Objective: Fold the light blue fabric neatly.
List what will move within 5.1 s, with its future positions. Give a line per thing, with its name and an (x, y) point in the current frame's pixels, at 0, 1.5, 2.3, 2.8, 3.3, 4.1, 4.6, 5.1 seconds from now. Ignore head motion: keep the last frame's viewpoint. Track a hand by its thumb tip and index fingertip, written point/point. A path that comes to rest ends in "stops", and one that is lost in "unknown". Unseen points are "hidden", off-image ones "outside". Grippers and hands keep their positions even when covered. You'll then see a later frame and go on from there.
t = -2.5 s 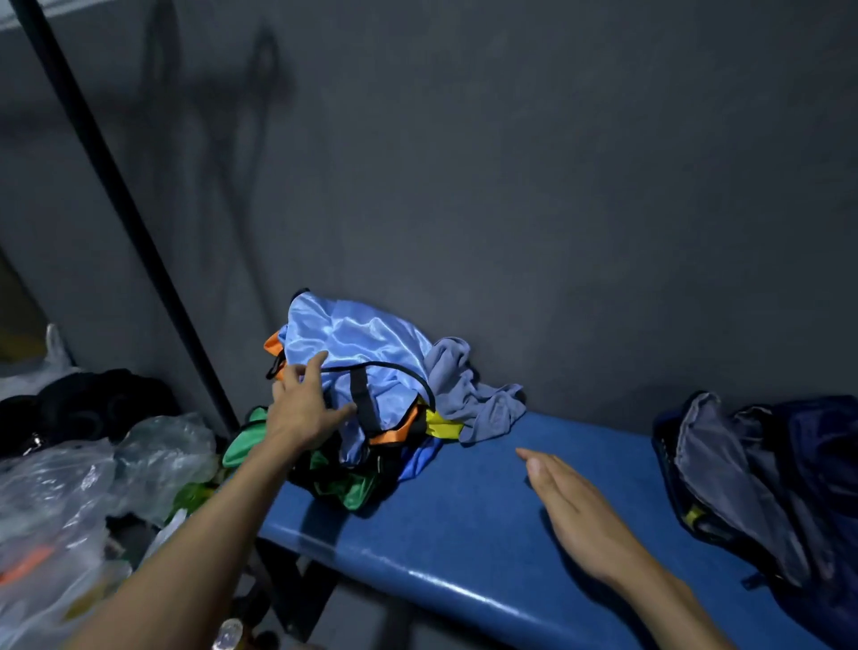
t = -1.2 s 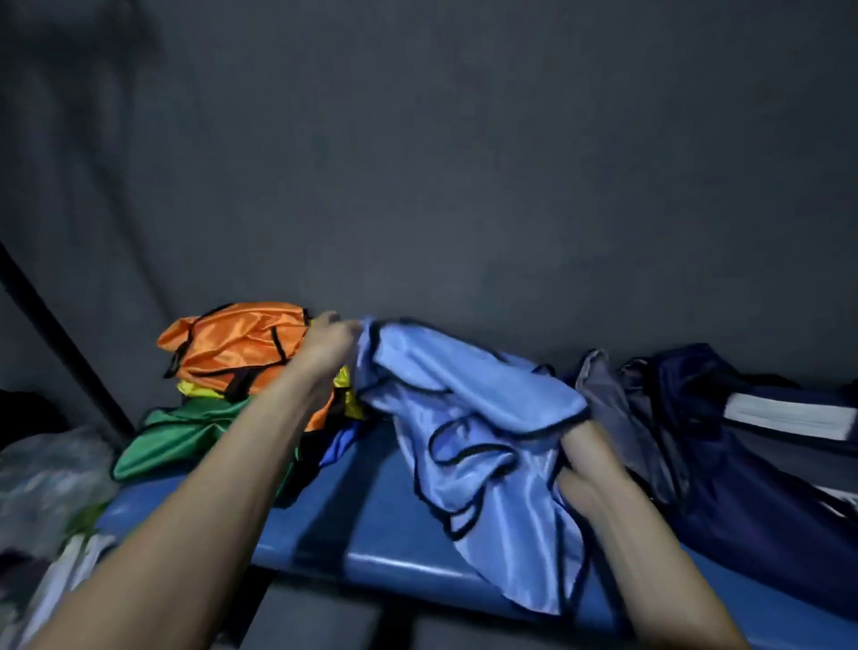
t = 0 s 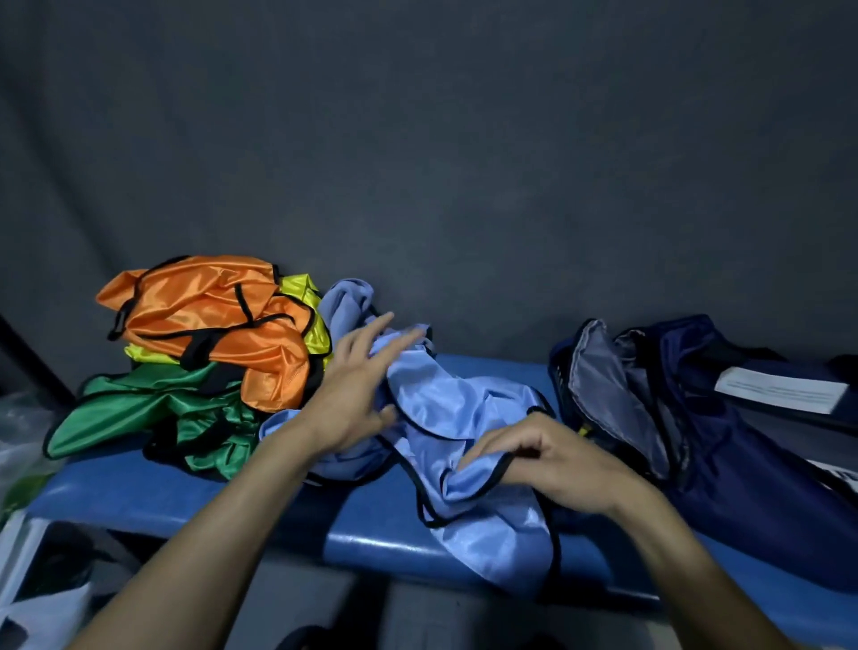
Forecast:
light blue satin bib with black trim: (463, 449) (419, 476) (447, 496) (467, 454) (458, 514) (488, 512) (440, 460) (419, 466)
left hand: (396, 409)/(419, 332) (374, 338)/(377, 355) (445, 433)/(418, 442) (366, 472)/(324, 464) (433, 427)/(429, 431) (437, 488)/(426, 491) (310, 332)/(306, 325) (302, 316)/(296, 303)
right hand: (474, 465)/(457, 465) (581, 358)/(568, 310) (536, 350)/(558, 360) (648, 328)/(646, 322) (558, 385)/(579, 385) (612, 320)/(631, 335) (581, 358)/(596, 369) (591, 410)/(573, 413)

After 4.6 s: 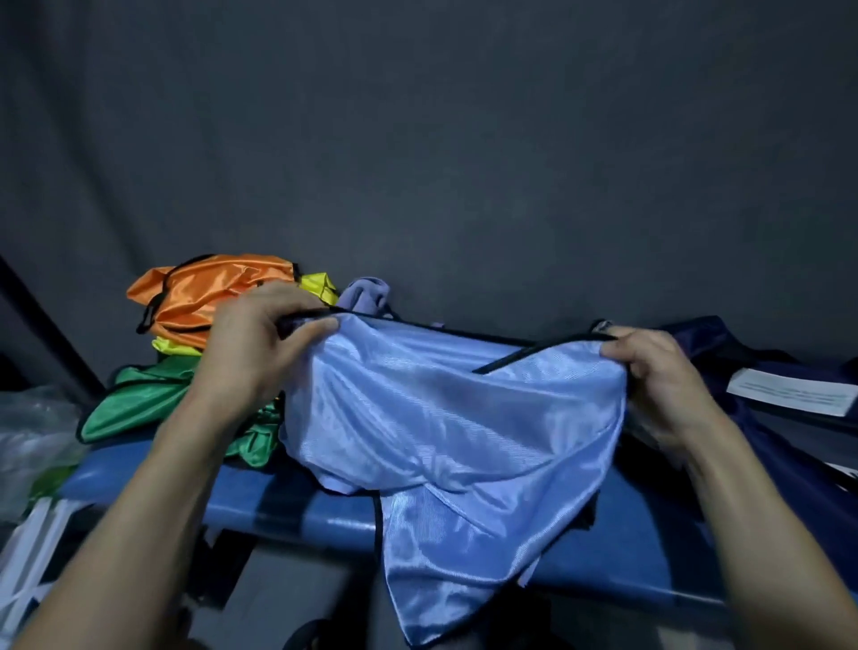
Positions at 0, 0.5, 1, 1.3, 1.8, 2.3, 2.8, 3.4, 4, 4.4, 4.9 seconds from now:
light blue satin bib with black trim: (456, 449) (435, 455) (443, 491) (443, 486) (446, 486) (387, 458) hidden hidden (298, 557) (427, 479) (435, 471)
left hand: (333, 324)/(329, 317) (328, 307)/(322, 294) (435, 375)/(429, 363) (405, 347)/(425, 351) (417, 314)/(448, 313) outside unknown
right hand: (593, 352)/(609, 361) (602, 405)/(585, 408) (440, 386)/(449, 380) (451, 368)/(449, 383) (476, 328)/(447, 332) (612, 59)/(522, 79) unknown

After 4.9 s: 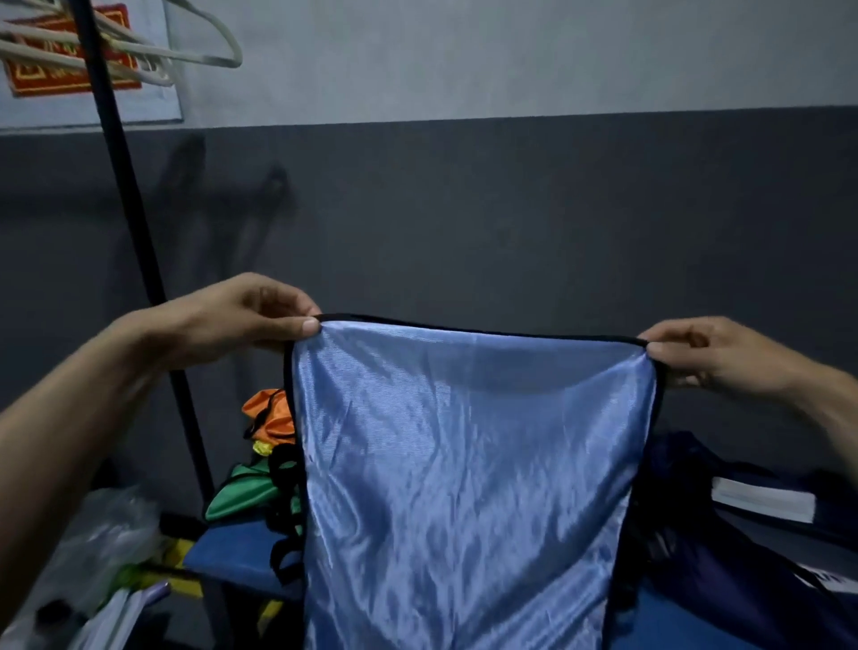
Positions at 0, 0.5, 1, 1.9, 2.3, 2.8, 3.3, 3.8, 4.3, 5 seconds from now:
light blue satin bib with black trim: (469, 503) (484, 497) (494, 509) (462, 548) (474, 567) (504, 532) (536, 517) (470, 525) (452, 536) (503, 564)
left hand: (316, 329)/(318, 339) (330, 326)/(331, 331) (360, 371)/(359, 372) (468, 390)/(458, 397) (461, 397)/(476, 402) (426, 387)/(435, 380) (481, 435)/(475, 408) (496, 364)/(431, 349) (445, 349)/(425, 324) (466, 302)/(471, 285)
right hand: (650, 356)/(631, 351) (636, 347)/(632, 347) (650, 358)/(638, 360) (468, 393)/(479, 382) (463, 389)/(478, 387) (548, 374)/(534, 353) (549, 339)/(533, 321) (553, 356)/(543, 340) (548, 352)/(534, 344) (592, 337)/(572, 324)

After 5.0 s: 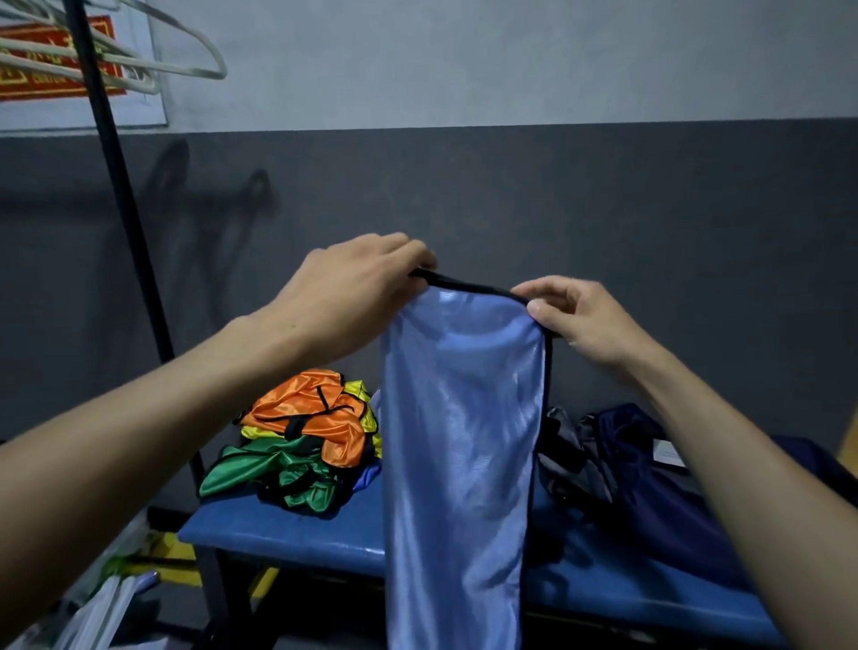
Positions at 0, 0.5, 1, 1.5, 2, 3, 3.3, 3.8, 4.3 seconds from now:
light blue satin bib with black trim: (459, 482) (424, 480) (567, 437) (440, 502) (429, 510) (433, 489) (444, 484) (460, 485) (443, 482)
left hand: (424, 275)/(429, 263) (400, 283)/(400, 284) (459, 277)/(450, 306) (332, 417)/(335, 432) (362, 451)/(363, 442) (586, 527)/(579, 517) (611, 533)/(605, 530) (591, 478)/(587, 487) (570, 436)/(572, 443)
right hand: (530, 307)/(514, 297) (525, 322)/(516, 328) (545, 246)/(539, 239) (395, 410)/(383, 398) (369, 411)/(359, 397) (620, 505)/(618, 507) (621, 526)/(631, 525) (622, 510)/(632, 527) (625, 561)/(634, 539)

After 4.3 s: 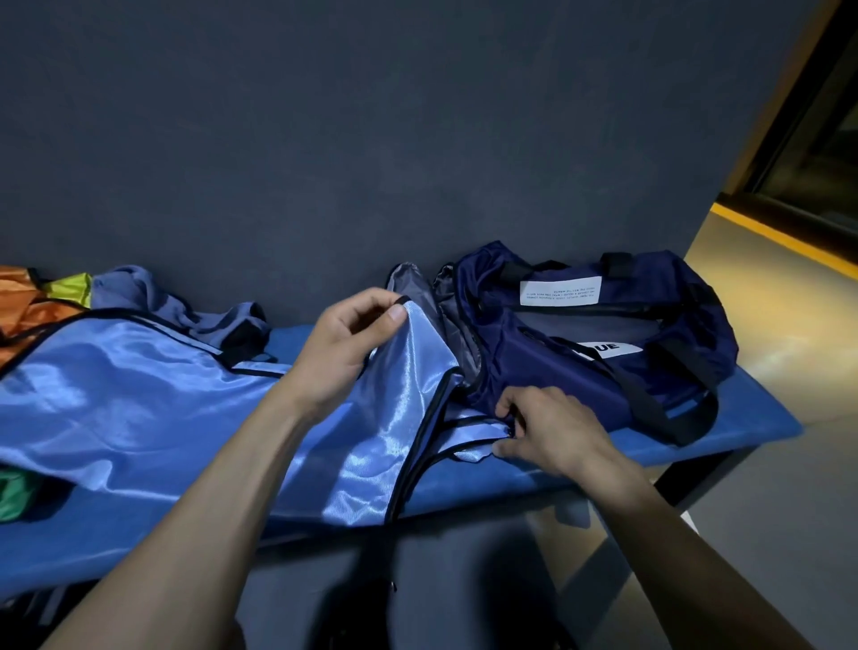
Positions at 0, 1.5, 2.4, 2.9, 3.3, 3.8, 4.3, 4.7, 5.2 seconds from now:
light blue satin bib with black trim: (208, 429) (202, 431) (222, 419) (243, 434) (245, 433) (285, 448) (335, 464) (341, 458) (334, 455)
left hand: (406, 310)/(410, 320) (423, 419)/(423, 415) (465, 306)/(464, 289) (356, 444)/(361, 420) (355, 416)/(355, 370) (403, 451)/(396, 398) (337, 428)/(335, 392) (341, 413)/(340, 394) (459, 469)/(461, 389)
right hand: (490, 443)/(500, 414) (455, 420)/(470, 438) (473, 323)/(471, 329) (502, 335)/(501, 350) (516, 343)/(514, 365) (546, 327)/(539, 342) (567, 331)/(555, 346) (564, 332)/(553, 344) (545, 301)/(547, 328)

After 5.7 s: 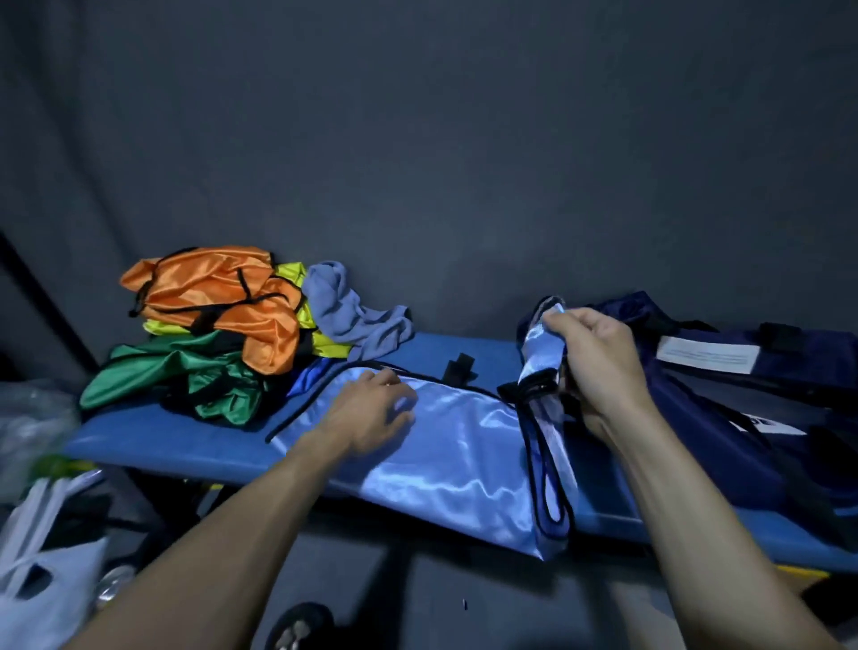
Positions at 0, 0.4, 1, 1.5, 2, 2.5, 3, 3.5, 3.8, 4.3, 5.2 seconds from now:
light blue satin bib with black trim: (449, 456) (406, 439) (408, 436) (414, 439) (406, 433) (401, 439) (393, 439) stops
left hand: (411, 411)/(412, 404) (335, 350)/(354, 364) (351, 352)/(338, 373) (357, 346)/(343, 370) (356, 346)/(340, 342) (420, 429)/(421, 386) (428, 467)/(445, 417) (417, 471)/(438, 419) (418, 471)/(440, 419) (439, 447)/(449, 394) (423, 427)/(422, 386)
right hand: (544, 316)/(544, 333) (367, 331)/(366, 344) (440, 394)/(443, 386) (469, 378)/(461, 381) (463, 386)/(459, 384) (488, 406)/(488, 400) (508, 396)/(516, 390) (485, 390)/(500, 405) (497, 379)/(509, 381) (510, 375)/(509, 383) (468, 428)/(491, 440)

